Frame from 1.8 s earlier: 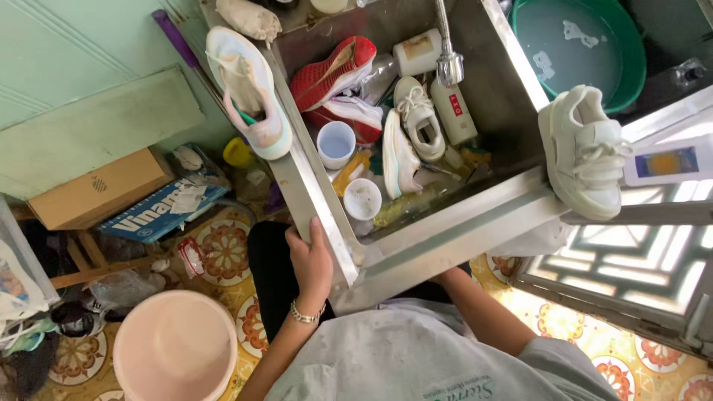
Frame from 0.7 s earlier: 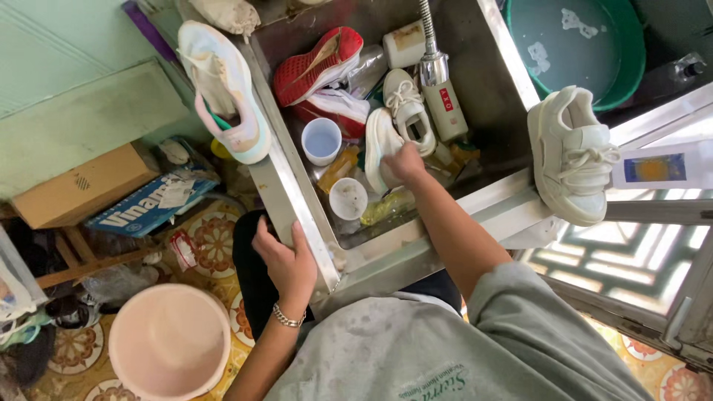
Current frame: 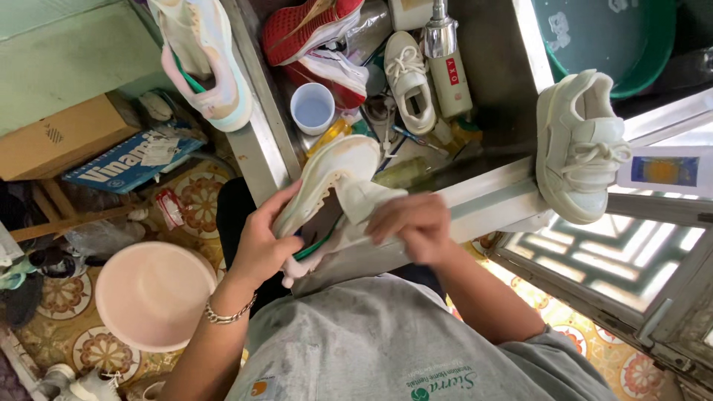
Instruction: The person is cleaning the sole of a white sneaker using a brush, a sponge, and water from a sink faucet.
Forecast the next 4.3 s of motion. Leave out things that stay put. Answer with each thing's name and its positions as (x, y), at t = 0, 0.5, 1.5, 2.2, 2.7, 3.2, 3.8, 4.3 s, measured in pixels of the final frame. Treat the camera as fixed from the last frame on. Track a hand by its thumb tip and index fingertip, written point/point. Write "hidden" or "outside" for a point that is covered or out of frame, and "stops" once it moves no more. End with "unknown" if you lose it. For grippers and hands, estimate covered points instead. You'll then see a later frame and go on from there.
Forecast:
white sneaker with pink and mint trim: (332, 200) (299, 218) (303, 216) (294, 225) (294, 214) (294, 217) (294, 210) (289, 214)
small white laced sneaker: (409, 81) (409, 81) (409, 81) (413, 71) (397, 98) stops
left hand: (305, 241)/(296, 179) (262, 250)/(256, 221) (265, 232)/(305, 230) (280, 231)/(302, 221) (279, 221)/(296, 209) (284, 221)/(302, 211) (273, 210)/(300, 199) (273, 205)/(296, 192)
right hand: (394, 213)/(374, 236) (354, 133)/(357, 133) (300, 229)/(289, 229) (437, 110)/(433, 96) (411, 107)/(408, 107) (418, 102)/(412, 92) (405, 115)/(398, 109) (410, 99)/(412, 97)

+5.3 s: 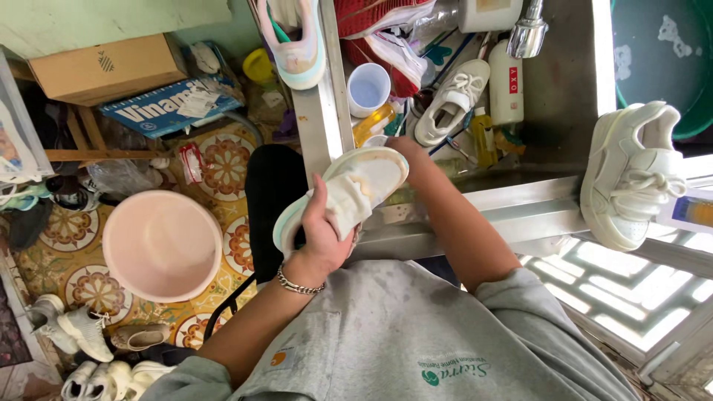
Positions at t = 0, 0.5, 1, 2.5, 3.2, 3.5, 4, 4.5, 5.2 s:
white sneaker with pink and mint trim: (348, 195) (321, 203) (340, 196) (405, 186) (395, 184) (394, 184) (398, 183) (392, 185) (413, 198)
black scrub brush: hidden (390, 159) (418, 138) (439, 202) (487, 185) (478, 176) (414, 208) (465, 179) (439, 197)
left hand: (315, 176)/(359, 164) (338, 175)/(333, 228) (383, 225)/(376, 216) (444, 233)/(451, 210) (428, 232)/(441, 195) (432, 234)/(444, 200) (435, 230)/(435, 223) (438, 234)/(443, 203) (433, 193)/(424, 196)
right hand: (383, 157)/(382, 155) (407, 165)/(403, 160) (431, 163)/(422, 145) (466, 221)/(466, 219) (483, 213)/(487, 206) (478, 208)/(480, 199) (449, 223)/(449, 212) (469, 211)/(472, 200) (465, 216)/(470, 206)

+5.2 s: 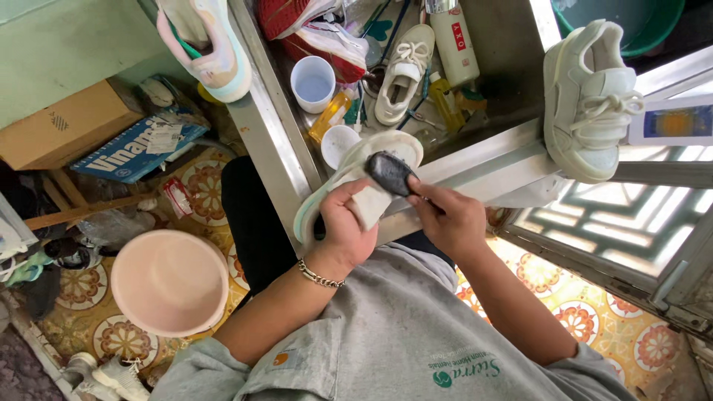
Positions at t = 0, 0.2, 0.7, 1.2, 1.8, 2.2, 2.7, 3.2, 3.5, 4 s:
white sneaker with pink and mint trim: (359, 184) (356, 184) (353, 186) (356, 183) (358, 183) (358, 182) (355, 184) (357, 181) (366, 174) (375, 151)
black scrub brush: (392, 175) (425, 148) (414, 158) (392, 188) (407, 183) (426, 161) (424, 164) (398, 191) (412, 179) (425, 143)
left hand: (376, 174)/(370, 179) (358, 176)/(365, 170) (348, 166)/(365, 160) (351, 168)/(367, 163) (352, 162)/(369, 161) (353, 165)/(368, 162) (354, 160)/(368, 159) (352, 156)/(369, 169) (335, 154)/(362, 146) (294, 137)/(363, 132)
right hand: (423, 187)/(424, 176) (432, 176)/(433, 166) (427, 181)/(427, 172) (420, 197)/(420, 189) (432, 195)/(430, 184) (435, 190)/(436, 180) (436, 193)/(436, 183) (421, 203)/(421, 194) (434, 196)/(438, 188) (439, 173)/(441, 160)

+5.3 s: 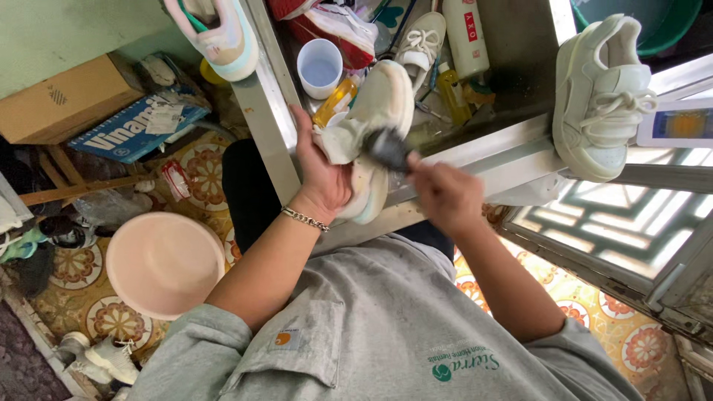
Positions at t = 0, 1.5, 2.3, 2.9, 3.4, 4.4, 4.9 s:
white sneaker with pink and mint trim: (373, 134) (334, 144) (305, 148) (325, 151) (340, 149) stops
black scrub brush: (391, 151) (423, 91) (394, 109) (375, 121) (367, 155) (350, 183) (369, 157)
left hand: (288, 95)/(357, 95) (277, 96)/(329, 99) (337, 191)/(308, 154) (325, 203)/(296, 154) (348, 217)/(328, 129) (366, 216)/(342, 140) (362, 214)/(334, 148)
right hand: (417, 172)/(416, 161) (436, 121)/(435, 102) (358, 142)/(363, 141) (378, 133)/(369, 122) (385, 175)/(385, 166) (376, 188)/(374, 180) (380, 180)/(382, 174)

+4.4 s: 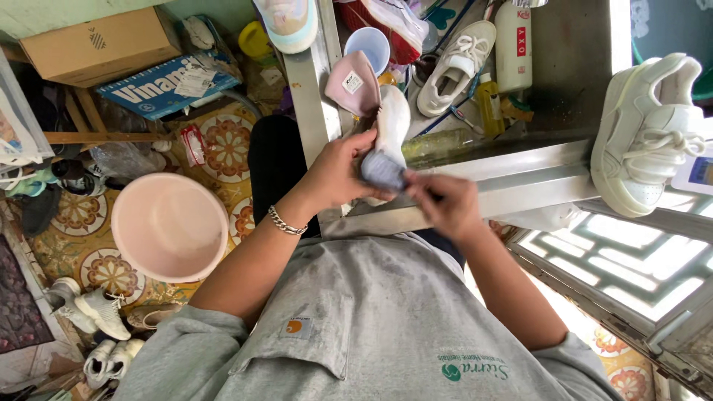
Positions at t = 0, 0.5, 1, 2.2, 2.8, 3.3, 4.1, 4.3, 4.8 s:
white sneaker with pink and mint trim: (379, 134) (378, 136) (377, 135) (375, 136) (373, 132) (378, 134) (374, 128) (367, 135) (353, 133)
black scrub brush: (385, 173) (409, 150) (408, 163) (409, 160) (402, 167) (399, 172) (382, 186) (474, 83) hidden
left hand: (401, 207)/(388, 128) (395, 205)/(376, 135) (397, 212)/(381, 141) (384, 207)/(372, 150) (386, 208)/(376, 148) (387, 208)/(371, 151) (370, 212)/(359, 153) (361, 210)/(349, 159) (340, 200)/(329, 155)
right hand: (411, 182)/(411, 173) (417, 175)/(419, 169) (419, 183)/(423, 174) (421, 185)/(423, 176) (417, 190)/(420, 184) (418, 186)/(419, 181) (414, 189)/(414, 181) (482, 112)/(483, 101) (394, 131)/(398, 130)

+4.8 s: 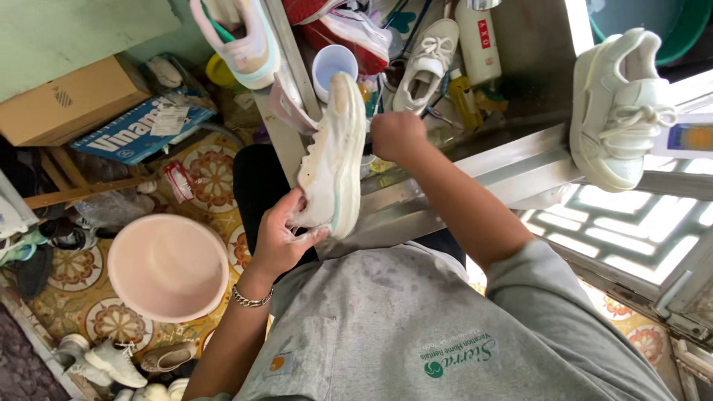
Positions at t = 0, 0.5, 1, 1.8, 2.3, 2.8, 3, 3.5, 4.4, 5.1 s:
white sneaker with pink and mint trim: (332, 158) (328, 159) (329, 160) (330, 161) (328, 160) (333, 159) (337, 159) (337, 166) (365, 154) (364, 154)
black scrub brush: hidden hidden hidden (376, 100) (377, 95) (378, 90) (424, 91) (415, 114) (394, 165) (383, 171)
yellow sponge: hidden (362, 94) (362, 94) hidden hidden (383, 122) (405, 122) (404, 133) stops
left hand: (330, 227)/(312, 184) (333, 228)/(312, 186) (332, 227)/(313, 184) (331, 228)/(312, 181) (332, 228)/(311, 178) (334, 227)/(314, 179) (336, 226)/(321, 181) (347, 238)/(324, 188) (389, 213)/(366, 154) (392, 218)/(372, 169)
right hand: (374, 143)/(378, 141) (369, 129)/(377, 119) (372, 136)/(378, 141) (373, 140)/(389, 128) (344, 151)/(352, 147) (397, 137)/(405, 127) (420, 129)/(447, 114) (364, 156)/(358, 133) (412, 187)/(414, 183) (405, 190)/(406, 190)

